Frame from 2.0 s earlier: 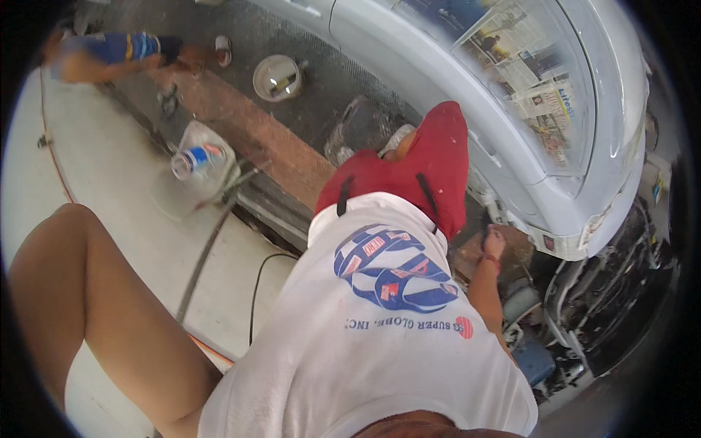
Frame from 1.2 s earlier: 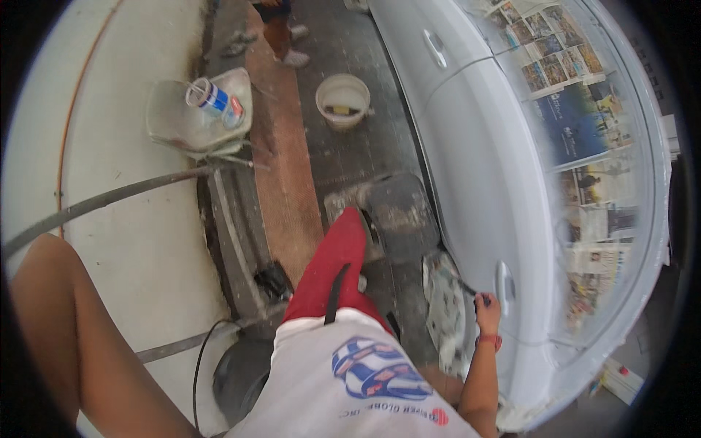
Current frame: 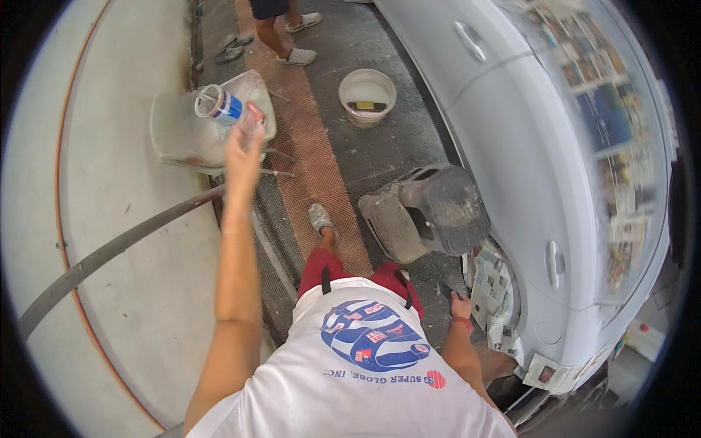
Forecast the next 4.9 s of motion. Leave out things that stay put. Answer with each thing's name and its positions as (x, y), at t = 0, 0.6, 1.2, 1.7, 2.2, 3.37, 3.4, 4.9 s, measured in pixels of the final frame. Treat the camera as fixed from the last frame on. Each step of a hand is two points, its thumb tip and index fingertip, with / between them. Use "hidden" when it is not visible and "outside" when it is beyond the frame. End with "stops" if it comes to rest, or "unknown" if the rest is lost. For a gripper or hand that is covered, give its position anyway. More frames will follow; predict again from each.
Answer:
blue-gray cloth: (446, 291) (452, 213) (421, 130) (402, 91) (395, 91) stops
black and yellow sandpaper sheet: hidden hidden hidden (365, 100) (365, 100) (375, 68) stops
left hand: (259, 138)/(244, 122) (270, 198)/(268, 202) (303, 130)/(299, 132) (363, 109)/(362, 107) (352, 118)/(350, 121) (353, 89)/(361, 98) (356, 92)/(360, 101) (356, 105)/(353, 110)
right hand: (454, 292)/(462, 295) (446, 202)/(445, 207) (392, 100)/(400, 102) (394, 89)/(405, 88) (388, 89)/(396, 88) stops

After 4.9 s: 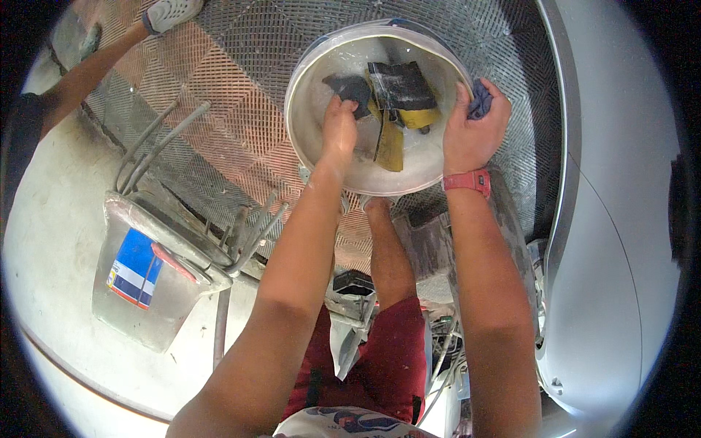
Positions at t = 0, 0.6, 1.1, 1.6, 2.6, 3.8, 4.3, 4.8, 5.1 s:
blue-gray cloth: (479, 100) (488, 106) (482, 99) (480, 99) (377, 143) (358, 117) (359, 110) stops
black and yellow sandpaper sheet: (403, 93) (403, 93) (403, 93) (403, 93) (390, 65) hidden (399, 114) (356, 70) (356, 70)
small folded black sandpaper: (349, 92) (377, 126) (397, 152) (371, 151) hidden hidden hidden hidden hidden
left hand: (352, 96)/(349, 91) (374, 113)/(367, 110) (412, 137)/(410, 134) (361, 130)/(387, 133) (358, 149)/(375, 118) (342, 136)/(351, 103) (341, 130)/(350, 97) (342, 130)/(348, 93) (347, 132)/(350, 93)
right hand: (457, 84)/(483, 82) (464, 89)/(490, 86) (463, 84)/(490, 84) (459, 82)/(486, 82) (399, 72)/(419, 57) (394, 97)/(398, 84) (415, 116)/(418, 110) (416, 95)/(414, 87) (389, 88)/(397, 65)

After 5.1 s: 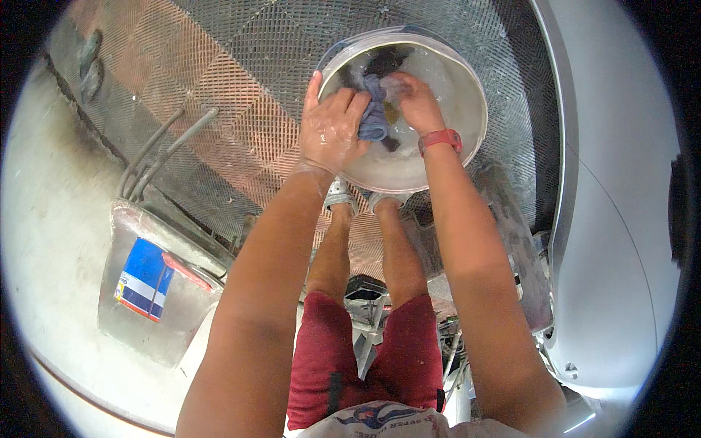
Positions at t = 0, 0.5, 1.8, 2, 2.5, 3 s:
blue-gray cloth: (372, 108) (379, 111) (367, 101) (361, 104) (370, 99) outside
black and yellow sandpaper sheet: (386, 61) hidden (397, 71) (397, 69) (397, 69) hidden
right hand: (396, 91)/(402, 69) (392, 106)/(397, 104) (393, 97)/(377, 99) (386, 83)/(374, 85) (397, 135)/(379, 139) unknown

